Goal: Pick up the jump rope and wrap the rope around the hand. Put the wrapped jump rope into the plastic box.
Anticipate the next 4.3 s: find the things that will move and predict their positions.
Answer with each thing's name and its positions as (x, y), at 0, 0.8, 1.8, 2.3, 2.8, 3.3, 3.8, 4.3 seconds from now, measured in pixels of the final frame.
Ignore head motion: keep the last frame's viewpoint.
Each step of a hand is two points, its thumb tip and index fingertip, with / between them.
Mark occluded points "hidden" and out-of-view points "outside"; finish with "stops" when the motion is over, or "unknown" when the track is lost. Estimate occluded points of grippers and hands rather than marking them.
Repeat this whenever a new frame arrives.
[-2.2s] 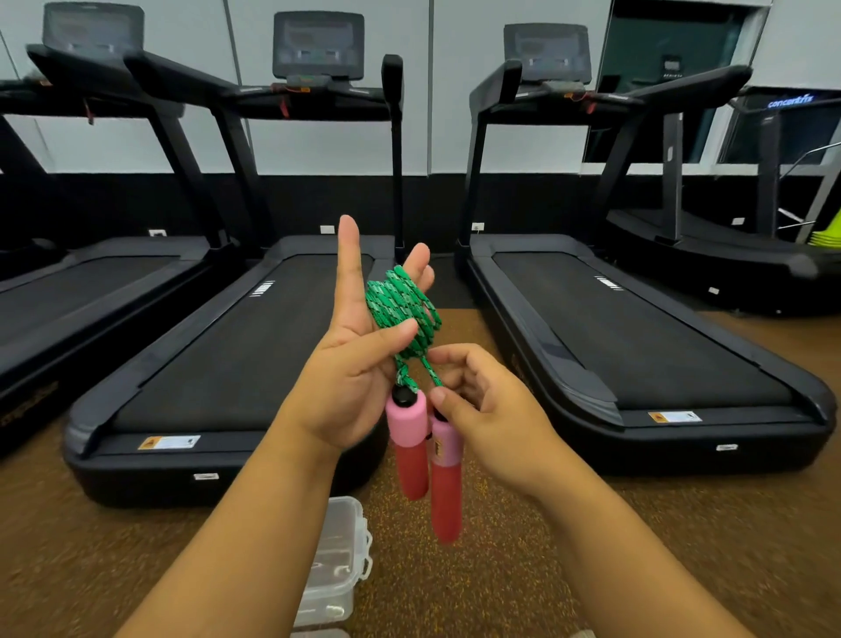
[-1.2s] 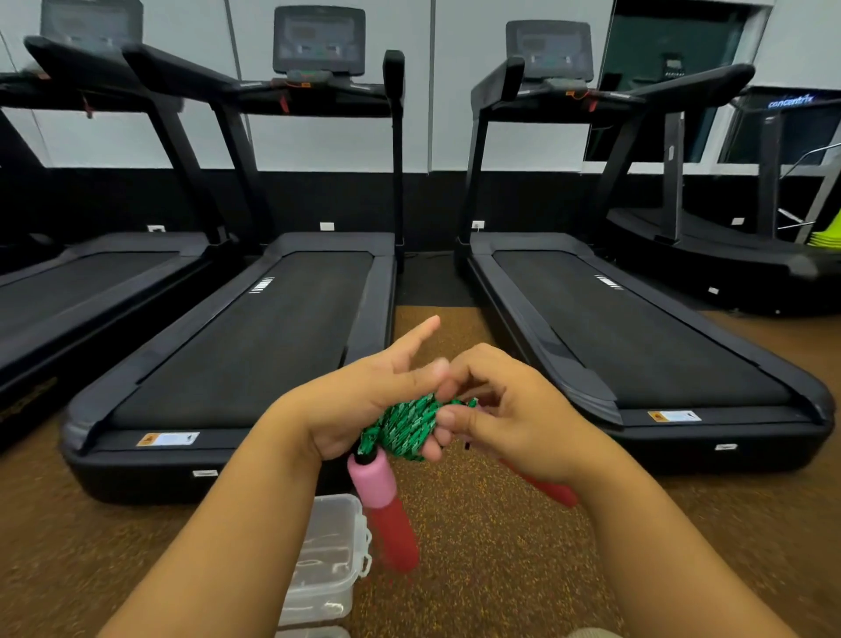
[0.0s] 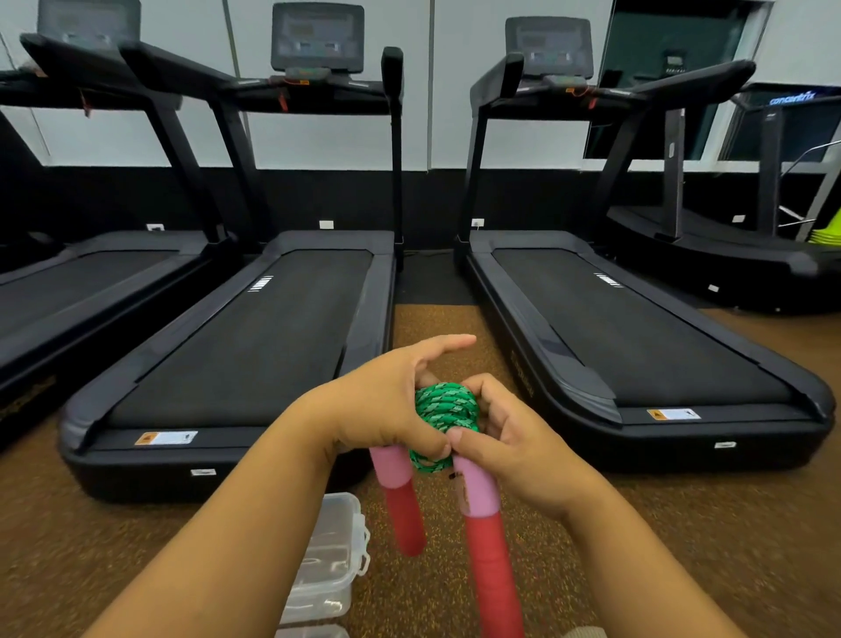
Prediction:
green jump rope with pink and red handles: (444, 454) (440, 438) (416, 430) (410, 483) (414, 509) (425, 506) (420, 557) (427, 577)
clear plastic box: (326, 555) (326, 555) (326, 555) (326, 555) (308, 504) (392, 537) (436, 614) (436, 614)
left hand: (442, 453)/(481, 341) (442, 413)/(453, 335) (350, 441)/(353, 442) unknown
right hand: (445, 436)/(444, 410) (437, 405)/(437, 401) (426, 406)/(427, 393) (419, 465)/(420, 448) (425, 491)/(428, 472) (436, 491)/(438, 471) (428, 541)/(424, 523) (433, 558)/(434, 552)

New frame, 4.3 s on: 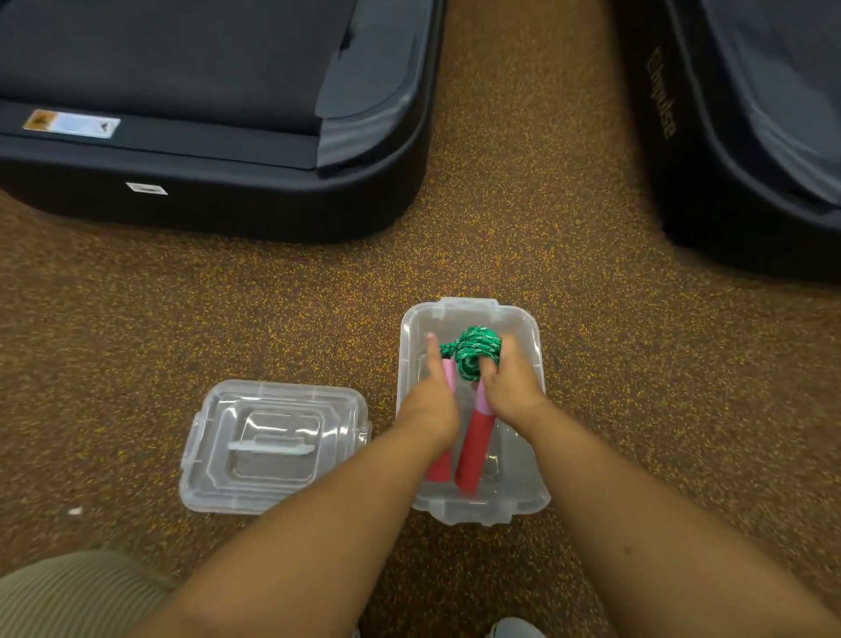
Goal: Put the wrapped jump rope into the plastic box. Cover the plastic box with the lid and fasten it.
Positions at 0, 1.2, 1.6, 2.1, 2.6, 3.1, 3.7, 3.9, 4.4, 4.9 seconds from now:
green jump rope with pink and red handles: (470, 381) (461, 386) (455, 386) (458, 411) stops
clear plastic lid with handle: (275, 447) (275, 447) (275, 447) (275, 447) (277, 449) (233, 366) (444, 372) (470, 388) (470, 403) (467, 415)
left hand: (447, 406)/(434, 338) (447, 460)/(448, 421) (453, 436)/(446, 417) (324, 395)/(314, 374) (304, 422)/(305, 426) (266, 367)/(258, 361) (430, 376)/(444, 342) (465, 407)/(474, 369) (418, 404)/(398, 369) (405, 412)/(407, 375)
right hand: (481, 357)/(484, 351) (458, 445)/(461, 429) (451, 452)/(450, 424) (458, 418)/(447, 399) (461, 417)/(447, 407) (461, 412)/(446, 398) (488, 401)/(502, 389) (527, 417)/(537, 413) (543, 435)/(549, 421) (531, 450)/(534, 437)

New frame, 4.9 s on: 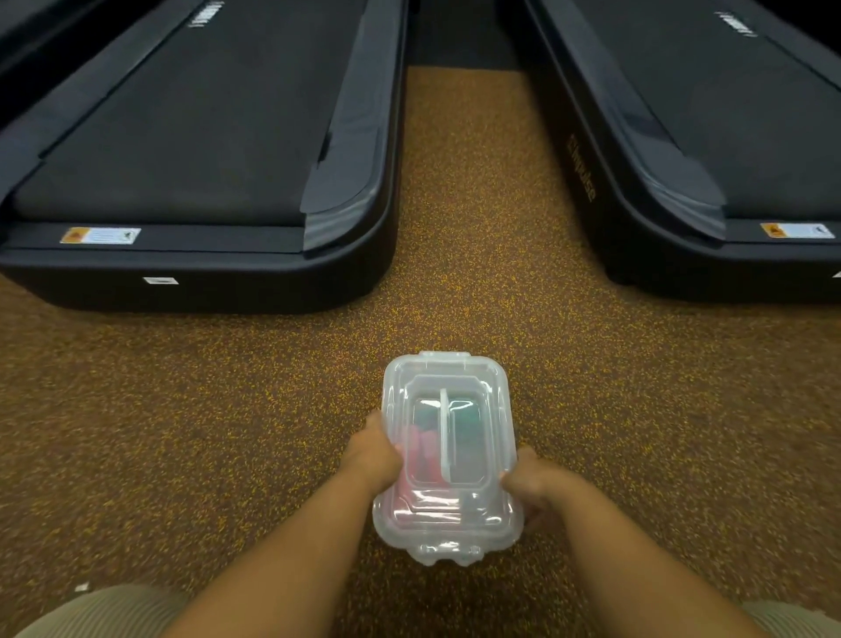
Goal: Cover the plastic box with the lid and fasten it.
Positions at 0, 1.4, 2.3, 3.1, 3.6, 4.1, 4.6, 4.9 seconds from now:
green jump rope with pink and red handles: (439, 447) (439, 447) (439, 447) (436, 448) (440, 448) (440, 448) (424, 434) (420, 446)
clear plastic box: (447, 463) (447, 454) (447, 455) (445, 446) (448, 447) (449, 448) (424, 432) (421, 437)
clear plastic lid with handle: (447, 447) (447, 445) (447, 446) (446, 435) (448, 438) (449, 438) (424, 423) (421, 429)
left hand: (389, 447)/(389, 415) (396, 440)/(390, 413) (398, 448)/(390, 453) (393, 459)/(387, 455) (397, 452)/(390, 451) (397, 453)/(389, 449) (405, 474)/(409, 465) (443, 484)/(446, 484)
right hand: (503, 470)/(507, 460) (447, 363)/(455, 348) (473, 514)/(481, 516) (468, 564)/(504, 528) (475, 545)/(460, 485) (478, 575)/(468, 524) (499, 493)/(482, 456) (490, 465)/(524, 417)

